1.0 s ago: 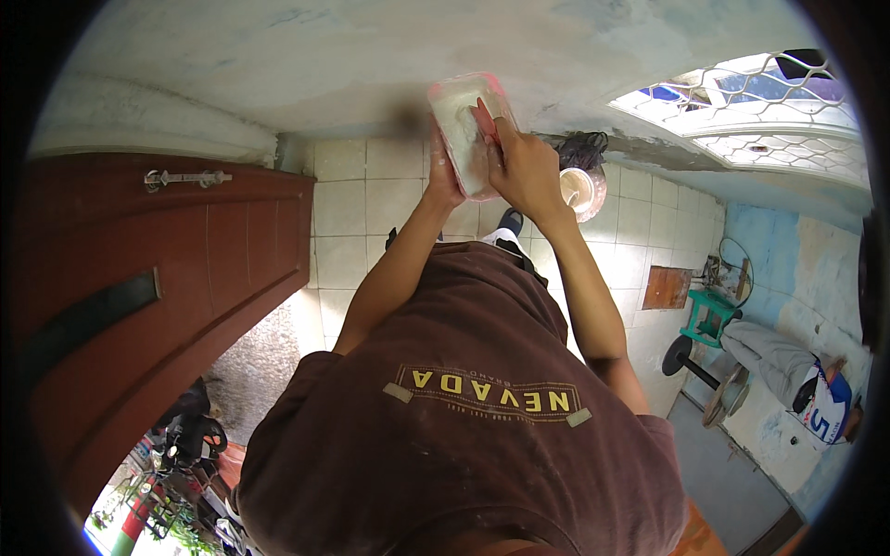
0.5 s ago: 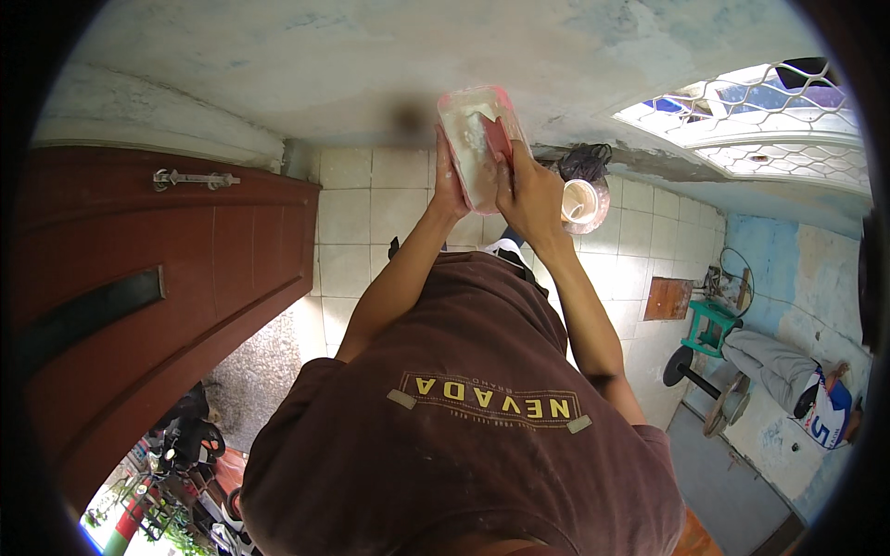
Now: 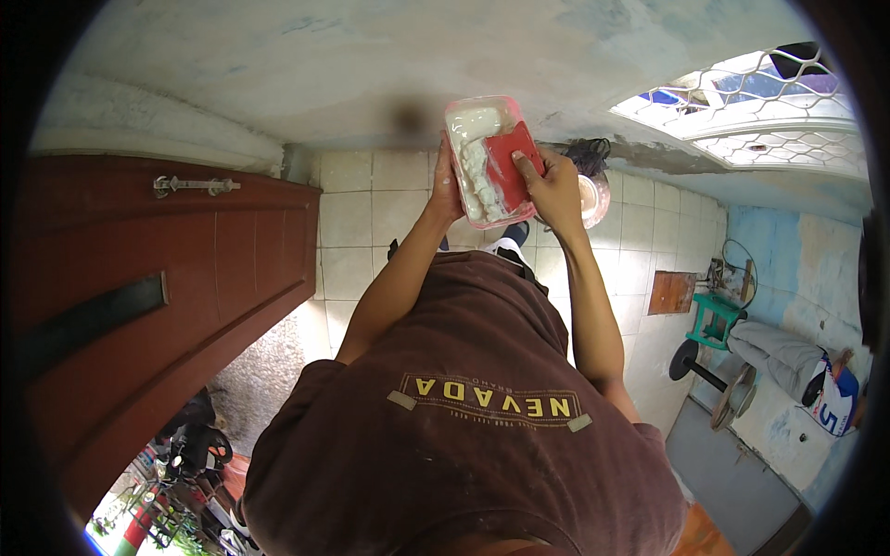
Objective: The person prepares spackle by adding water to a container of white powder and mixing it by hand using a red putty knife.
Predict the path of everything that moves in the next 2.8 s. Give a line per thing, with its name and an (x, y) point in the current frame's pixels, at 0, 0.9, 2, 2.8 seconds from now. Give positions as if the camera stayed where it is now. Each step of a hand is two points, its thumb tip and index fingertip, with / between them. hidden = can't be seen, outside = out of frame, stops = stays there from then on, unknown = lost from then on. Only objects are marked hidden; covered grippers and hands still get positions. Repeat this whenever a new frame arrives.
red putty knife: (513, 163) (485, 155) (476, 151) (472, 157)
right hand: (517, 154)/(518, 157) (491, 168)/(501, 170) (481, 168)/(493, 168) (479, 174)/(491, 171)

